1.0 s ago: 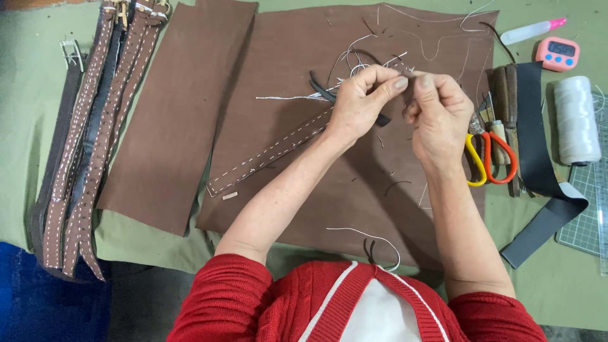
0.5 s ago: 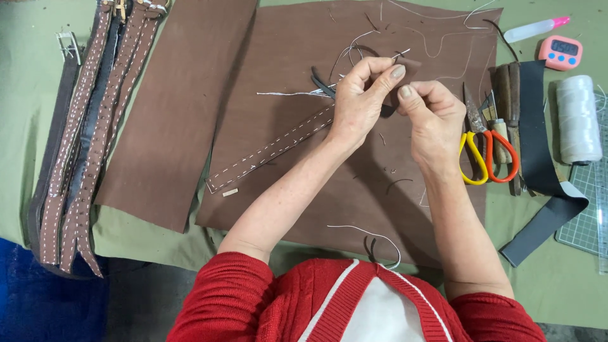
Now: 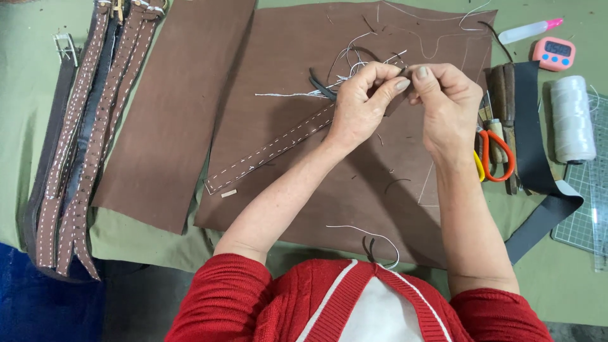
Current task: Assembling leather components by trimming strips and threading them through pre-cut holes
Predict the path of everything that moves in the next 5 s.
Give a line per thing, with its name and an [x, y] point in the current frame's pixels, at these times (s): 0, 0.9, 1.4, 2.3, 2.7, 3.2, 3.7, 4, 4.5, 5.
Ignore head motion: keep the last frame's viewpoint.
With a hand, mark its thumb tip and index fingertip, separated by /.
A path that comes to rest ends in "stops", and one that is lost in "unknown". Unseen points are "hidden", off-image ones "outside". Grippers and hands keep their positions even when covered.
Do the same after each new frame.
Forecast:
scissors with yellow and orange handles: [486, 144] [486, 144] [478, 130] [430, 94] [405, 105] [399, 110] [394, 104] [391, 102] [390, 98] [391, 103]
small brown leather piece: [403, 85] [403, 87] [379, 92] [385, 28] [378, 44] [376, 58] [379, 70] [380, 73] [380, 74] [385, 81]
left hand: [403, 82]/[399, 85] [398, 89]/[399, 82] [376, 89]/[375, 89] [382, 25]/[384, 24] [373, 40]/[378, 38] [372, 53]/[377, 50] [379, 67]/[382, 65] [380, 69]/[383, 68] [381, 71]/[384, 69] [385, 79]/[387, 77]
right hand: [418, 69]/[410, 72] [412, 82]/[409, 86] [468, 151]/[471, 136] [456, 128]/[427, 100] [452, 124]/[389, 121] [440, 127]/[391, 123] [431, 121]/[387, 121] [417, 118]/[388, 123] [406, 118]/[387, 122] [415, 116]/[386, 127]

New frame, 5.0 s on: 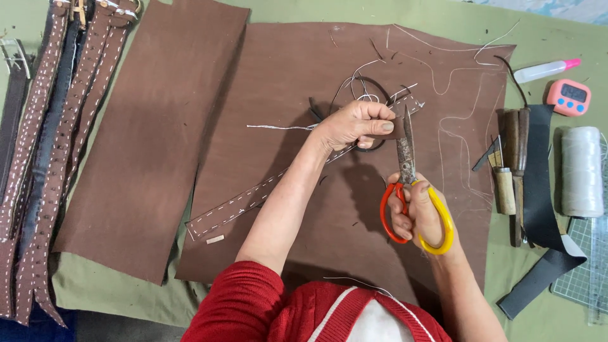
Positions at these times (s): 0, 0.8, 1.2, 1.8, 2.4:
scissors with yellow and orange handles: [409, 183] [415, 181] [466, 166] [481, 175] [481, 175]
small brown leather piece: [394, 129] [396, 134] [394, 112] [392, 117] [446, 108]
left hand: [394, 127]/[396, 124] [394, 132]/[397, 127] [391, 113]/[392, 113] [390, 119]/[390, 114] [409, 134]/[411, 127]
right hand: [428, 179]/[391, 178] [426, 175]/[399, 177] [462, 181]/[478, 159] [399, 122]/[404, 111] [462, 111]/[464, 110]

